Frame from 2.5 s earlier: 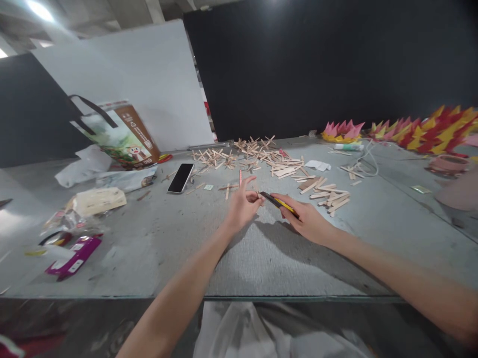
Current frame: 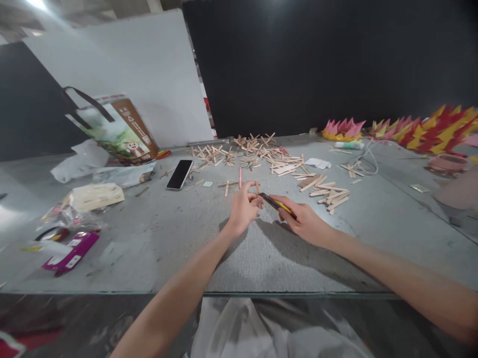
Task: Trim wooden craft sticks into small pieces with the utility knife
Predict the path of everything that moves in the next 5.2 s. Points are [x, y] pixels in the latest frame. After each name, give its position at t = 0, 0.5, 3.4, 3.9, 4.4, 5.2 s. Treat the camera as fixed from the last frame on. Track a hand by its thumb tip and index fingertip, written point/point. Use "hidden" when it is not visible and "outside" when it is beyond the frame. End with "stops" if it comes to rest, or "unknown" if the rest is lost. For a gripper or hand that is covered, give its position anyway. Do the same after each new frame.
yellow and black utility knife: [279, 204] [279, 204] [268, 192] hidden hidden [278, 196]
scissors with red and yellow handles: hidden hidden hidden [210, 185] [237, 205] [432, 213]
right hand: [281, 210]/[269, 199] [279, 210]/[269, 199] [264, 194]/[257, 181] [247, 182]/[248, 186] [261, 191]/[259, 196] [458, 225]/[457, 234]

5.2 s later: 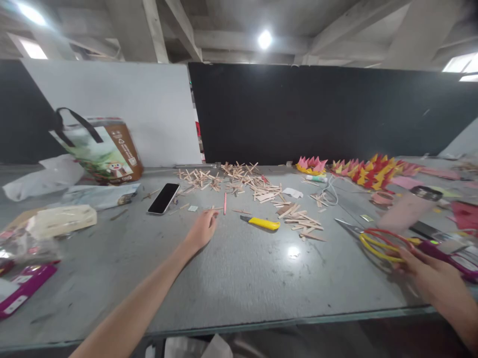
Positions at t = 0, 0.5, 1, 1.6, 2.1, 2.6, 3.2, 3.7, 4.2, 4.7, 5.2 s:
wooden craft stick cross: [214, 209] [214, 209] [214, 209] [216, 215] [221, 219] [221, 218] [228, 205] [232, 211] [247, 221] stops
left hand: [213, 219]/[219, 215] [211, 220]/[218, 219] [212, 218]/[218, 215] [215, 213]/[216, 216] [217, 217]/[222, 217] [218, 217]/[223, 218] [223, 211]/[230, 205] [228, 216]/[236, 211] [246, 228]/[253, 219] stops
right hand: [394, 250]/[395, 258] [385, 257]/[377, 251] [345, 241]/[343, 230] [268, 232]/[259, 221] [269, 230]/[260, 222] [268, 230]/[260, 223] [268, 230]/[261, 224] [266, 231]/[260, 220] [256, 242]/[265, 254] [260, 236]/[267, 249] [260, 236]/[263, 248]

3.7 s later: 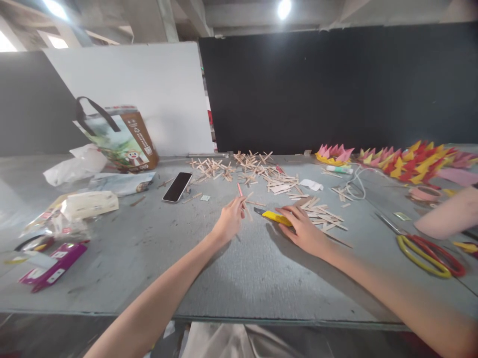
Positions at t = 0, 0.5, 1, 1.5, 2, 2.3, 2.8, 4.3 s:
wooden craft stick cross: [245, 202] [261, 213] [261, 212] [259, 213] [260, 213] [262, 214] [246, 202] [231, 197]
left hand: [240, 207]/[248, 202] [259, 220]/[267, 211] [260, 223]/[265, 208] [259, 221]/[264, 208] [259, 220]/[264, 207] [261, 220]/[266, 208] [246, 206]/[247, 199] [229, 201]/[232, 197]
right hand: [281, 224]/[274, 212] [270, 236]/[279, 248] [275, 229]/[282, 243] [275, 229]/[277, 241] [275, 229]/[276, 239] [274, 231]/[276, 241] [275, 233]/[279, 245] [277, 231]/[277, 238]

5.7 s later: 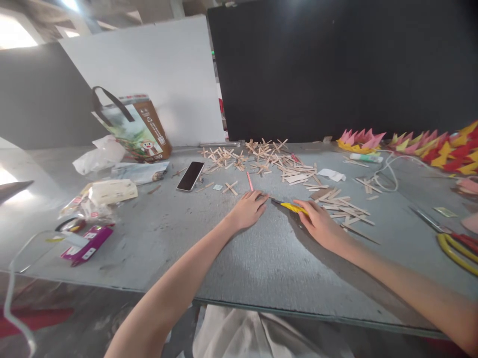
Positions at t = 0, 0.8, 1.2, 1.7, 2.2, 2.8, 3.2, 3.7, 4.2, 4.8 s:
yellow and black utility knife: [291, 207] [290, 197] [283, 170] [273, 191] [272, 191] [270, 192] [257, 198] [280, 193] [284, 200] [279, 207]
wooden craft stick: hidden hidden [257, 203] [256, 201] [256, 201] [256, 200] [258, 199] [260, 198] [259, 191] [256, 192]
left hand: [265, 205]/[271, 197] [265, 209]/[265, 211] [266, 212]/[260, 201] [266, 210]/[259, 197] [266, 208]/[259, 197] [265, 208]/[259, 199] [265, 208]/[262, 200] [268, 208]/[258, 191] stops
right hand: [300, 213]/[293, 203] [292, 201]/[290, 195] [280, 175]/[275, 175] [273, 190]/[283, 199] [275, 190]/[285, 197] [277, 192]/[283, 201] [264, 194]/[262, 193] [283, 193]/[277, 193] [290, 207]/[283, 199] [283, 216]/[276, 205]

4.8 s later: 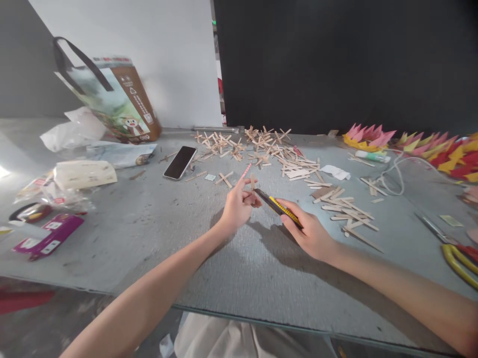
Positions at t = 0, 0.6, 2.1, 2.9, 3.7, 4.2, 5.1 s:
wooden craft stick: [252, 187] [253, 185] [253, 183] [251, 178] [248, 176] [249, 178] [255, 180]
left hand: [255, 195]/[257, 183] [257, 199]/[260, 186] [260, 191]/[254, 189] [261, 186]/[264, 189] [255, 181]/[256, 190] [253, 180]/[253, 188] [255, 193]/[259, 184]
right hand: [283, 217]/[275, 203] [284, 214]/[273, 204] [286, 210]/[278, 199] [287, 208]/[280, 199] [288, 208]/[281, 197] [287, 210]/[279, 205] [282, 211]/[277, 213]

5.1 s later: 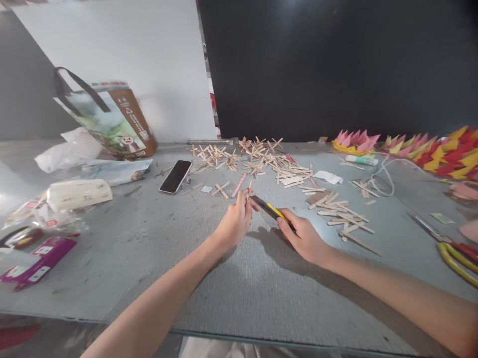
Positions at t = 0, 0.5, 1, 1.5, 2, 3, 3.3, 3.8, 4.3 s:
yellow and black utility knife: [273, 211] [271, 214] [271, 212] [270, 214] [270, 215] [289, 195] [282, 213] stops
wooden craft stick: [250, 190] [251, 191] [250, 188] [250, 188] [251, 187] [260, 220] [263, 219] stops
left hand: [251, 203]/[254, 194] [247, 208]/[251, 198] [251, 199]/[251, 206] [249, 195]/[250, 209] [250, 193]/[249, 206] [256, 218]/[250, 222] [256, 217]/[253, 218] stops
right hand: [278, 220]/[274, 222] [274, 222]/[266, 208] [277, 221]/[267, 207] [276, 223]/[266, 208] [278, 222]/[267, 207] [292, 199]/[281, 187] [286, 215]/[275, 210] [286, 217]/[273, 215] [287, 216]/[272, 215]

